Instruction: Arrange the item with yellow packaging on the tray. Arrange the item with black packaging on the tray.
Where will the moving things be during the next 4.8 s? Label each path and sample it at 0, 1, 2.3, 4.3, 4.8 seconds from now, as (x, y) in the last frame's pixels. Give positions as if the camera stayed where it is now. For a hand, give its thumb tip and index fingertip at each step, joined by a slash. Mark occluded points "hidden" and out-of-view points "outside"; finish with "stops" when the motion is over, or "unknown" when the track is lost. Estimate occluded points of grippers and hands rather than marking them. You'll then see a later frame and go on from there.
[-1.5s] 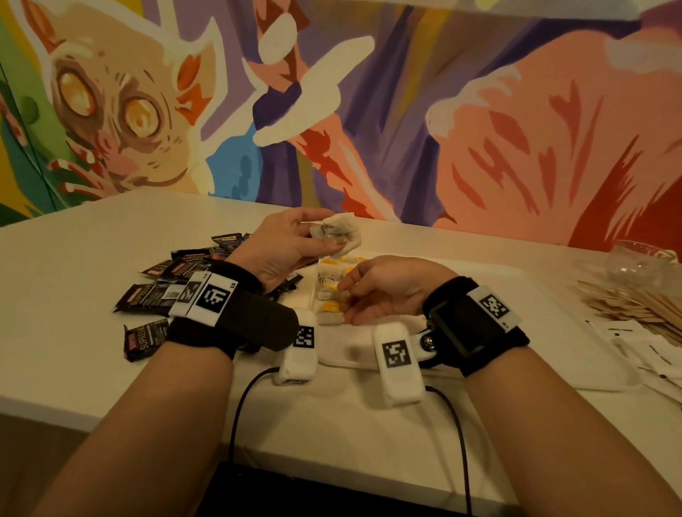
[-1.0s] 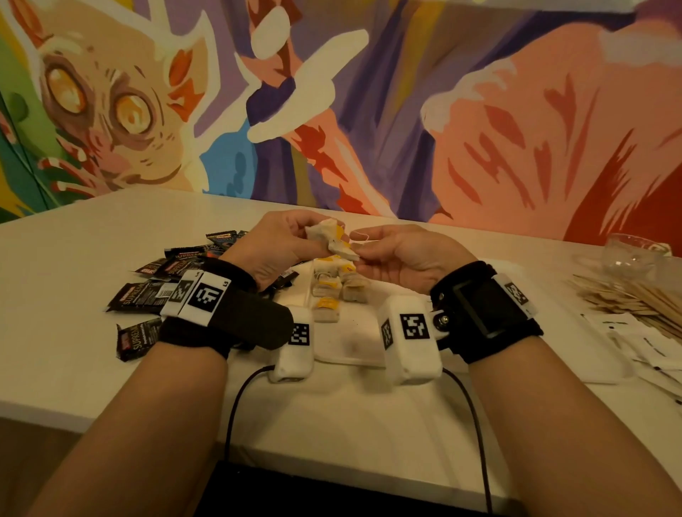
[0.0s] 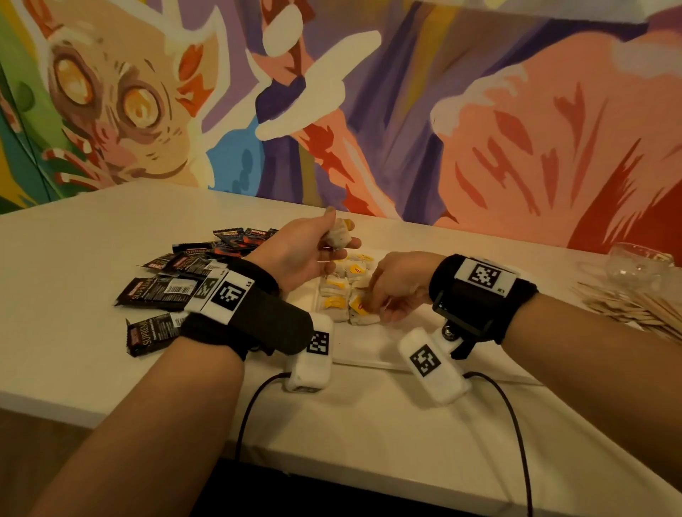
yellow-tagged tea bag: (338, 233) (361, 238) (363, 280) hidden hidden
left hand: (333, 209)/(357, 224) (351, 242)/(355, 222) (341, 207)/(347, 207) (215, 300)/(209, 295) (215, 302)/(221, 300)
right hand: (375, 313)/(371, 305) (370, 228)/(357, 214) (365, 273)/(343, 255) (241, 289)/(255, 274) (240, 280)/(257, 270)

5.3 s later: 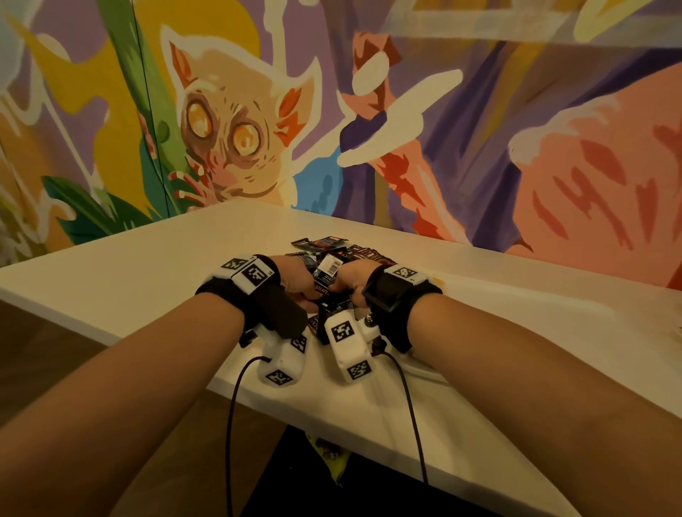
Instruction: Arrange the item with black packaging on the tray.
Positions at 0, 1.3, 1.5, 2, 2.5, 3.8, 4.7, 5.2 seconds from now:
bunch of black coffee sachets: (326, 274) (445, 251) (439, 261) (443, 243) (451, 252) (404, 240) (415, 246) (415, 246)
black coffee sachet: hidden hidden hidden hidden hidden (468, 242) (452, 292) (463, 290)
left hand: (317, 299)/(317, 295) (455, 221)/(479, 223) (443, 228)/(460, 236) (451, 213)/(475, 215) (475, 236)/(486, 239) (420, 219)/(427, 232) (419, 239)/(432, 236) (435, 247)/(433, 242)
right hand: (330, 290)/(333, 283) (447, 246)/(444, 222) (448, 251)/(451, 204) (436, 292)/(439, 198) (438, 298)/(438, 206) (480, 232)/(470, 231) (479, 290)/(463, 294) (446, 226)/(441, 219)

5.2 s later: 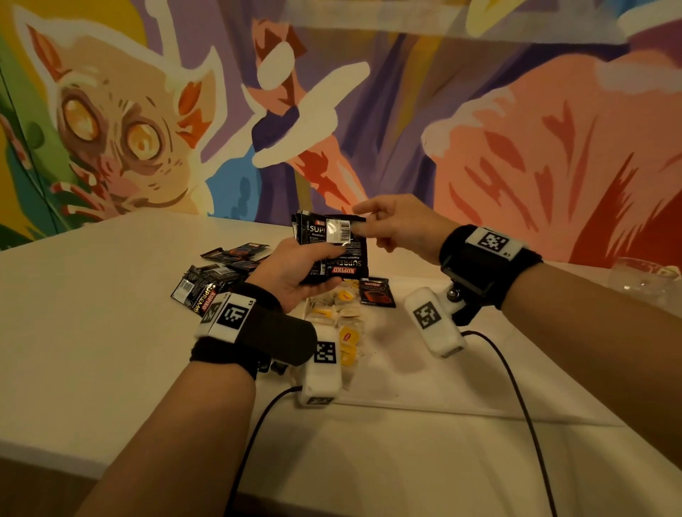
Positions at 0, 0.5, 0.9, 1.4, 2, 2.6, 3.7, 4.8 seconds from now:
bunch of black coffee sachets: (323, 248) (303, 233) (306, 238) (310, 241) (333, 247) (323, 243) stops
black coffee sachet: (347, 240) (344, 243) (401, 267) (415, 297) (405, 295) stops
black coffee sachet: hidden hidden hidden hidden hidden (357, 232) (376, 289) (373, 295)
left hand: (344, 248)/(342, 242) (335, 244)/(330, 237) (335, 233)/(335, 245) (338, 233)/(338, 245) (342, 245)/(347, 244) (347, 233)/(358, 243) (322, 241)/(333, 243) (326, 230)/(347, 237)
right hand: (353, 224)/(350, 216) (361, 235)/(347, 223) (408, 262)/(403, 243) (434, 290)/(412, 292) (378, 232)/(375, 245) (365, 235)/(350, 217) (393, 285)/(390, 282) (362, 246)/(353, 244)

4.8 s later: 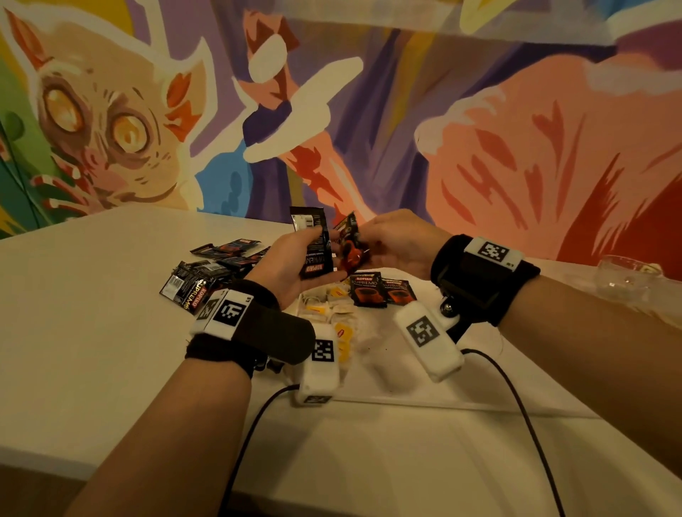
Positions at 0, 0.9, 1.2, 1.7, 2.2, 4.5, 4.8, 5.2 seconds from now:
bunch of black coffee sachets: (313, 241) (310, 245) (326, 253) (326, 244) hidden hidden hidden hidden
black coffee sachet: (350, 243) (403, 291) stops
black coffee sachet: hidden hidden (333, 230) (349, 224) (351, 249) hidden hidden hidden
second bunch of black coffee sachets: hidden hidden hidden hidden hidden (224, 278) (224, 275) (225, 256)
left hand: (320, 226)/(341, 233) (307, 200)/(333, 234) (327, 243)/(341, 240) (333, 242)/(334, 229) (324, 232)/(320, 218) unknown
right hand: (356, 242)/(347, 240) (421, 288)/(419, 282) (385, 247)/(382, 253) (357, 223)/(360, 216) (354, 249)/(344, 248) (215, 272)/(231, 275) (213, 281)/(227, 274) (225, 260)/(234, 259)

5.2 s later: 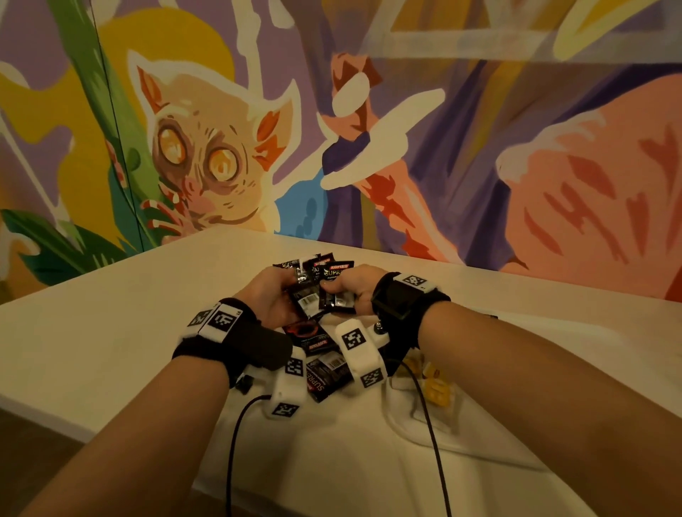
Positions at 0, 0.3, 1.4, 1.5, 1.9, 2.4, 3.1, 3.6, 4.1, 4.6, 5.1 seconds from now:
second bunch of black coffee sachets: (318, 286) (357, 251) (478, 284) (469, 287) (478, 280) (481, 265) (482, 285) (454, 273) (467, 275) (478, 275) (482, 265)
black coffee sachet: hidden hidden hidden hidden hidden hidden (465, 253) (526, 205) hidden hidden hidden
left hand: (298, 277)/(316, 284) (299, 220)/(293, 237) (492, 246)/(523, 258) (480, 243)/(502, 255) (492, 253)/(511, 260) (492, 265)/(509, 256) (495, 279)/(511, 278) (469, 273)/(480, 271) (483, 255)/(489, 260) (469, 239)/(504, 248) (461, 233)/(505, 247)
right hand: (317, 289)/(321, 287) (364, 260)/(359, 249) (481, 269)/(481, 221) (470, 269)/(461, 232) (489, 241)/(472, 235) (471, 307)/(478, 217) (487, 241)/(473, 223) (554, 187)/(557, 185) (481, 247)/(481, 212) (463, 324)/(470, 224) (470, 301)/(470, 218)

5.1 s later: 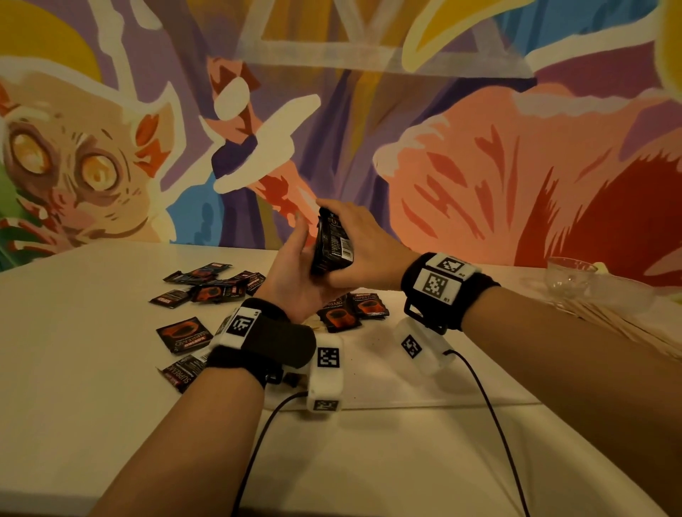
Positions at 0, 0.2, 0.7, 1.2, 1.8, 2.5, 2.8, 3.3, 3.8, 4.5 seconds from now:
second bunch of black coffee sachets: (331, 242) (327, 246) (313, 246) (318, 260) (317, 262) (315, 253) (314, 256) (307, 282) (306, 287) (314, 285)
black coffee sachet: hidden hidden hidden (375, 274) (370, 304) stops
black coffee sachet: hidden hidden hidden hidden hidden (331, 264) (349, 267) (343, 312) (341, 323) (342, 328)
left hand: (308, 215)/(351, 225) (326, 229)/(346, 227) (319, 222)/(333, 229) (324, 240)/(337, 253) (323, 248)/(332, 257) (333, 237)/(322, 239) (331, 235)/(333, 251) (325, 267)/(327, 283) (322, 266)/(323, 282) (328, 267)/(331, 288)
right hand: (322, 274)/(318, 201) (313, 282)/(314, 198) (303, 233)/(321, 236) (381, 270)/(380, 268) (381, 292)/(388, 292) (331, 250)/(329, 254) (349, 263)/(336, 262) (354, 315)/(353, 309) (356, 312)/(357, 307) (384, 306)/(374, 302)

